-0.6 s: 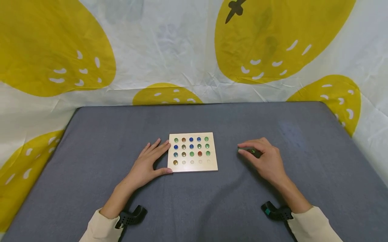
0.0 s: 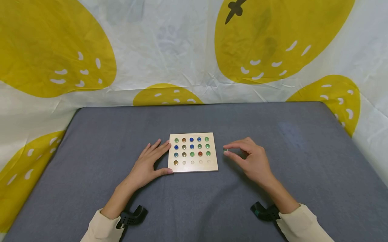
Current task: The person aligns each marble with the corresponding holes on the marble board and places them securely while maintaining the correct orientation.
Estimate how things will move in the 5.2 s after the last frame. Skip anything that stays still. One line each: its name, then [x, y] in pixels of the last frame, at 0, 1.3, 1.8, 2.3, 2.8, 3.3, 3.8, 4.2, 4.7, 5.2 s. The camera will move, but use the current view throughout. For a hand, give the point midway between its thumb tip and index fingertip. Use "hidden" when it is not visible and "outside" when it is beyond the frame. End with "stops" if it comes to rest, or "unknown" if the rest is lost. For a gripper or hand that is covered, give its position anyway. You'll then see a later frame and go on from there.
pale green glass marble: [226, 150] [192, 161] [185, 162] stops
right hand: [229, 152] [193, 162] [188, 163] [187, 165] [187, 165] [187, 165] [187, 165] [187, 164] [194, 160] [218, 153]

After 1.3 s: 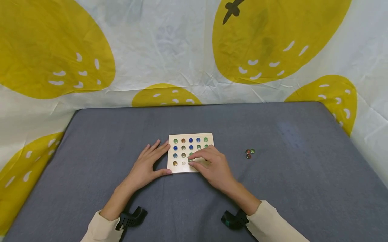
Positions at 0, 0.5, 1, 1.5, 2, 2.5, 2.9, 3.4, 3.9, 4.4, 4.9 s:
pale green glass marble: [190, 161] [184, 162] stops
right hand: [192, 162] [186, 163] [186, 165] [185, 165] [186, 165] [186, 165] [186, 164] [192, 160] [217, 153] [239, 149] [255, 146]

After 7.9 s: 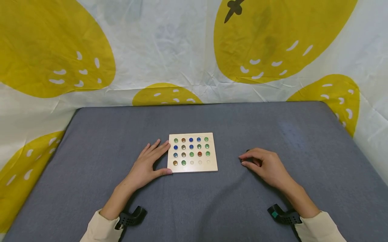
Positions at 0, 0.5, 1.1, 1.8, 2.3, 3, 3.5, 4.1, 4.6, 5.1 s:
amber glass marble: [241, 161] [240, 159] [218, 157] [196, 160] [193, 162] stops
right hand: [246, 162] [244, 159] [220, 159] [198, 162] [194, 164] [194, 165] [194, 165] [194, 164] [208, 154] [249, 142]

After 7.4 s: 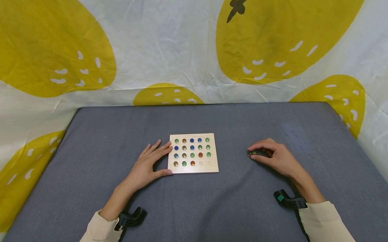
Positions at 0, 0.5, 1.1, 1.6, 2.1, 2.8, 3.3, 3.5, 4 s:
reddish-brown glass marble: [250, 154] [250, 154] [250, 153] [249, 153] [250, 150] [234, 153] [213, 160] [207, 164] [204, 163]
right hand: [255, 155] [255, 155] [254, 155] [254, 154] [254, 151] [238, 154] [217, 163] [211, 166] [208, 165]

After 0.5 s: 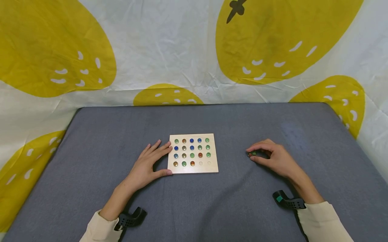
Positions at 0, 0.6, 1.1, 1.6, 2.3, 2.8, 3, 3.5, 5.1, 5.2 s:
reddish-brown glass marble: [249, 154] [249, 154] [249, 153] [249, 150] [234, 153] [213, 160] [207, 164] [204, 163] [200, 163] [200, 163]
right hand: [255, 155] [253, 155] [254, 154] [254, 151] [237, 155] [216, 163] [211, 166] [208, 165] stops

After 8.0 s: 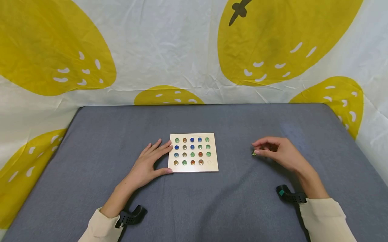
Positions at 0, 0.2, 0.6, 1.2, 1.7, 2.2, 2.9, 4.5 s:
yellow-green glass marble: [254, 154] [254, 154] [254, 154] [254, 154] [254, 154] [253, 150] [245, 151] [213, 160]
right hand: [259, 149] [258, 151] [258, 153] [258, 154] [258, 154] [258, 151] [249, 151] [216, 160]

